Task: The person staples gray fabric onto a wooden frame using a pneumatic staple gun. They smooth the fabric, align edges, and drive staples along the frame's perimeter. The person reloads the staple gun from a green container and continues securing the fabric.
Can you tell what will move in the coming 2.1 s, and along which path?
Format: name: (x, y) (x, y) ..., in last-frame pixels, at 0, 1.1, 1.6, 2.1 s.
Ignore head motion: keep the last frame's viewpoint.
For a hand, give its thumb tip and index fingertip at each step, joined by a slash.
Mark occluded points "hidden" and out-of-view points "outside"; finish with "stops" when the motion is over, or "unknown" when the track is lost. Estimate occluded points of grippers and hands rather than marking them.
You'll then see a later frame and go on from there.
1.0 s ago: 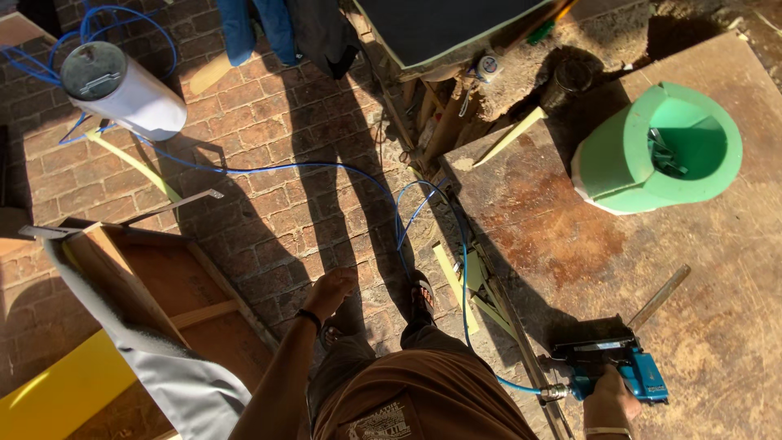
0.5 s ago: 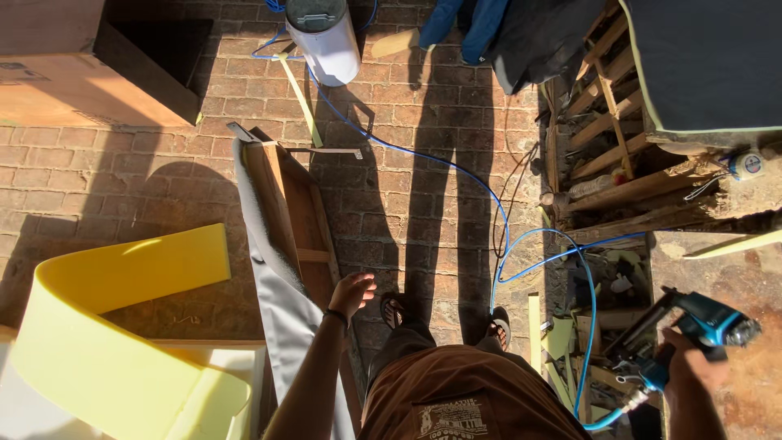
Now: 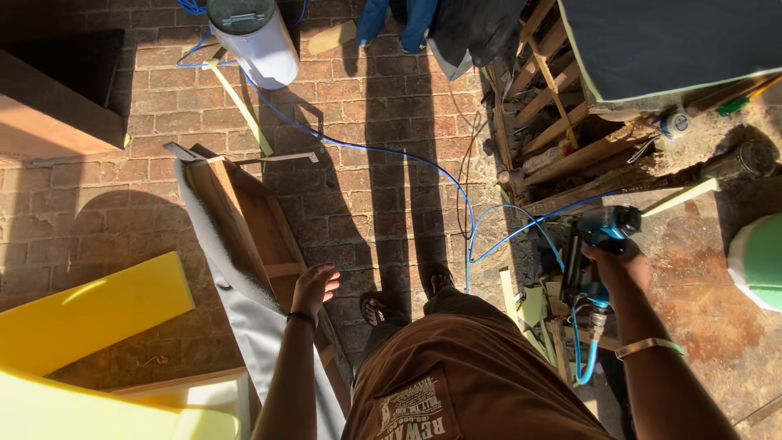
blue pneumatic staple gun: (596, 257) (698, 296) (683, 292) hidden
left hand: (331, 265)/(335, 259) (378, 249)/(378, 243) (355, 261)/(356, 255) (279, 319)/(282, 312)
right hand: (586, 250)/(606, 254) (644, 297)/(647, 283) (497, 324)/(494, 312) (432, 270)/(439, 265)

